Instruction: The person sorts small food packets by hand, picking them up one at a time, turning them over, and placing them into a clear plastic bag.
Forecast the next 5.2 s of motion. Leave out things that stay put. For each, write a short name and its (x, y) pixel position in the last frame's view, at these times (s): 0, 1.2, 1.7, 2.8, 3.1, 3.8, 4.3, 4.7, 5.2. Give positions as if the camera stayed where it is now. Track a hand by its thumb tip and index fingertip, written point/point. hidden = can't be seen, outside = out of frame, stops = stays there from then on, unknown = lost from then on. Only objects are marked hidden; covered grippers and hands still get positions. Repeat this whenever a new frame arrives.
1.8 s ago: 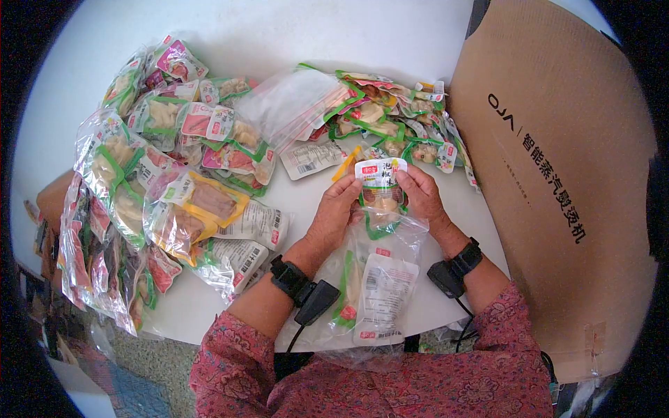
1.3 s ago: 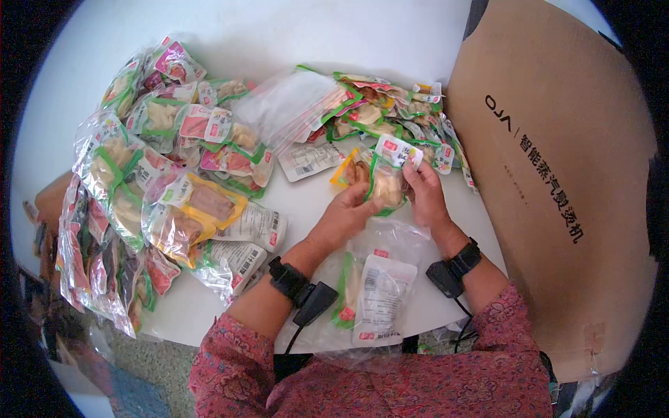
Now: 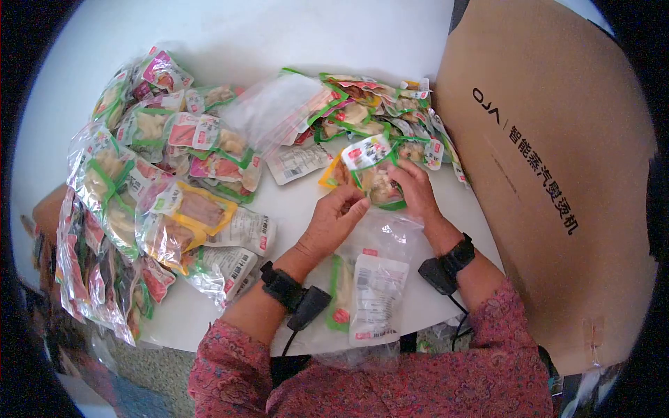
clear plastic zip bag: (373, 278) (364, 278) (363, 276) (359, 280) (362, 279) (365, 286) stops
green-edged snack packet with white label: (376, 172) (341, 269) (345, 271) stops
yellow-edged chicken wing packet: (336, 173) (336, 173) (337, 176) (325, 172) (345, 175) (373, 199) (381, 201) (387, 193) (382, 197)
left hand: (365, 206)/(362, 203) (360, 193)/(353, 192) (358, 208)/(351, 206) (331, 167)/(350, 170) (346, 183)/(354, 179) (353, 187)/(364, 187) (359, 193)/(367, 196) (373, 212)/(378, 211) (371, 205)/(377, 197)
right hand: (392, 169)/(385, 171) (364, 235)/(363, 234) (363, 184)/(356, 164) (374, 188)/(354, 174) (394, 165)/(379, 157) (388, 170)/(375, 176) (401, 164)/(387, 171) (407, 157)/(398, 162) (401, 165)/(390, 170)

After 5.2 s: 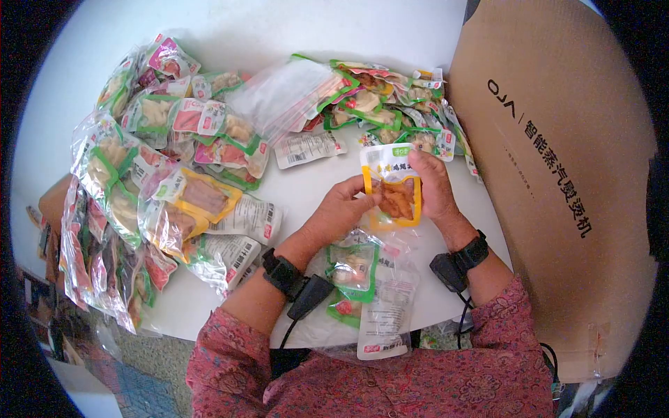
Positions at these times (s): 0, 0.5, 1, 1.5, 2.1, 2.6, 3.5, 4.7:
yellow-edged chicken wing packet: (392, 187) (388, 190) (388, 190) (390, 189) (390, 188) (393, 182) (400, 181) (400, 176)
left hand: (380, 195)/(387, 187) (362, 175)/(370, 181) (363, 175)/(369, 180) (368, 183)/(373, 181) (373, 190)/(377, 185) (381, 201)/(389, 191) (378, 195)/(386, 194) (382, 209)/(384, 195)
right hand: (412, 155)/(401, 160) (408, 158)/(398, 168) (408, 157)/(396, 164) (413, 153)/(398, 161) (412, 154)/(398, 162) (421, 148)/(403, 151) (420, 160)/(392, 140) (428, 146)/(414, 149)

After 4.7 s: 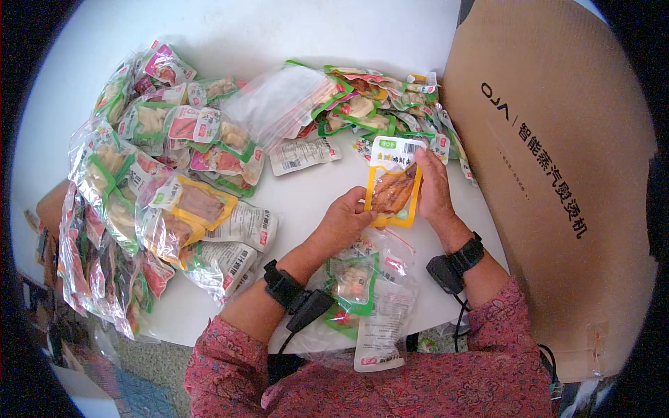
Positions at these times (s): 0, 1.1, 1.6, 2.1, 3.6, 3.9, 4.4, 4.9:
clear plastic zip bag: (369, 293) (369, 293) (369, 272) (354, 273) (364, 266) (366, 267) (365, 276) (364, 279)
green-edged snack packet with white label: (352, 278) (352, 278) (343, 281) (320, 332) (343, 335) (337, 340) stops
yellow-edged chicken wing packet: (394, 182) (393, 173) (363, 221) (333, 283) (346, 279) (342, 282) stops
pink and white snack packet: (304, 155) (304, 155) (304, 155) (304, 155) (325, 142) (374, 149) (347, 173) (345, 173)
left hand: (376, 214)/(379, 200) (377, 198)/(370, 190) (368, 189)/(365, 192) (359, 178)/(358, 183) (356, 189)/(355, 190) (347, 172)/(353, 174) (335, 167)/(344, 168) (353, 179)/(354, 174)
right hand: (421, 151)/(408, 153) (417, 149)/(413, 158) (386, 181)/(377, 167) (372, 226)/(356, 228) (352, 156)/(347, 146) (391, 147)/(381, 141) (382, 181)/(371, 167) (376, 185)/(367, 175)

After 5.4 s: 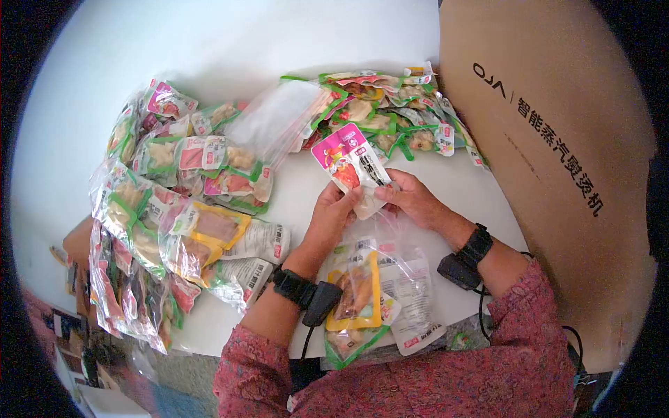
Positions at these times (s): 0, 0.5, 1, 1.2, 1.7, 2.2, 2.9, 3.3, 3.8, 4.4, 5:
left hand: (358, 189)/(361, 181) (364, 193)/(368, 186) (364, 191)/(370, 185) (358, 188)/(367, 189) (357, 188)/(367, 188) (365, 197)/(367, 189) (362, 203)/(366, 188) (363, 205)/(365, 189) (363, 204)/(366, 188) (362, 192)/(369, 189) (365, 198)/(367, 187)
right hand: (377, 191)/(369, 183) (384, 180)/(376, 190) (382, 182)/(372, 189) (382, 184)/(372, 191) (383, 180)/(374, 195) (383, 179)/(374, 193) (383, 180)/(375, 195) (384, 179)/(376, 196) (384, 179)/(376, 196) (383, 180)/(373, 191) (380, 186)/(371, 192)

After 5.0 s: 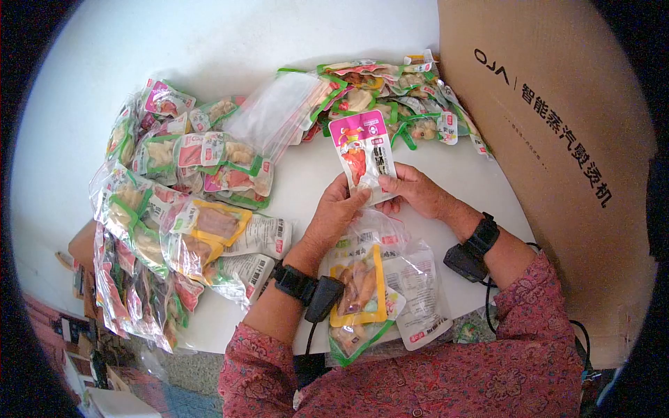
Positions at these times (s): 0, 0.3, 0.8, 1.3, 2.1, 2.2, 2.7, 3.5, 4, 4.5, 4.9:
pink and white snack packet: (364, 158) (365, 157) (363, 156) (339, 142) (362, 174) (362, 177) (355, 159) (368, 153) (386, 167) stops
left hand: (367, 190)/(369, 178) (366, 192)/(368, 178) (365, 187)/(367, 176) (351, 177)/(352, 174) (347, 171)/(353, 174) (343, 169)/(350, 174) (332, 166)/(342, 176) (352, 176)/(359, 171) (355, 192)/(366, 168) (365, 190)/(364, 167) (365, 189)/(365, 169)
right hand: (382, 177)/(373, 183) (384, 172)/(376, 181) (382, 178)/(373, 178) (388, 165)/(383, 159) (383, 181)/(372, 165) (383, 182)/(372, 167) (392, 164)/(384, 166) (408, 147)/(400, 148) (415, 136)/(397, 133) (415, 142)/(407, 137) (413, 142)/(406, 138)

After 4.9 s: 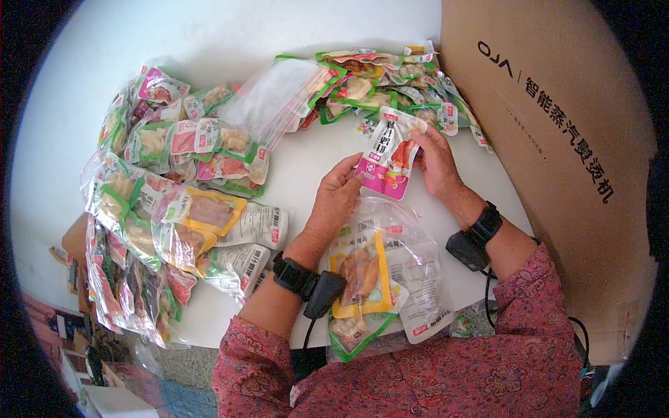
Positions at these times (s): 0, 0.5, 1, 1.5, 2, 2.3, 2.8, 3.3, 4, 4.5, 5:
clear plastic zip bag: (384, 273) (384, 273) (384, 270) (382, 259) (373, 257) (374, 254) (379, 256) (379, 257) (378, 261) stops
green-edged snack packet with white label: (355, 332) (355, 332) (355, 329) (353, 324) (345, 325) stops
yellow-edged chicken wing packet: (360, 271) (360, 271) (359, 266) (355, 262) (339, 267) (341, 265) stops
pink and white snack packet: (391, 154) (391, 154) (394, 149) (391, 161) (381, 264) (385, 278) stops
green-edged packet of pale round snacks: (433, 118) (433, 118) (433, 118) (433, 118) (433, 118) (433, 118) (433, 118) (405, 140) (366, 145) (381, 140) (382, 142)
left hand: (365, 177)/(364, 157) (368, 177)/(371, 165) (362, 168)/(358, 156) (360, 169)/(356, 175) (353, 163)/(352, 169) (353, 160)/(350, 168) (353, 160)/(360, 166) (349, 177)/(358, 164) (340, 158)/(346, 153) (366, 176)/(373, 166) (365, 174)/(373, 163)
right hand: (415, 132)/(407, 127) (413, 131)/(407, 130) (419, 129)/(414, 125) (411, 135)/(405, 119) (391, 198)/(380, 196) (392, 204)/(375, 210) (433, 131)/(439, 102) (424, 149)/(415, 131) (409, 136)/(397, 132) (419, 125)/(412, 123) (421, 124)/(413, 124)

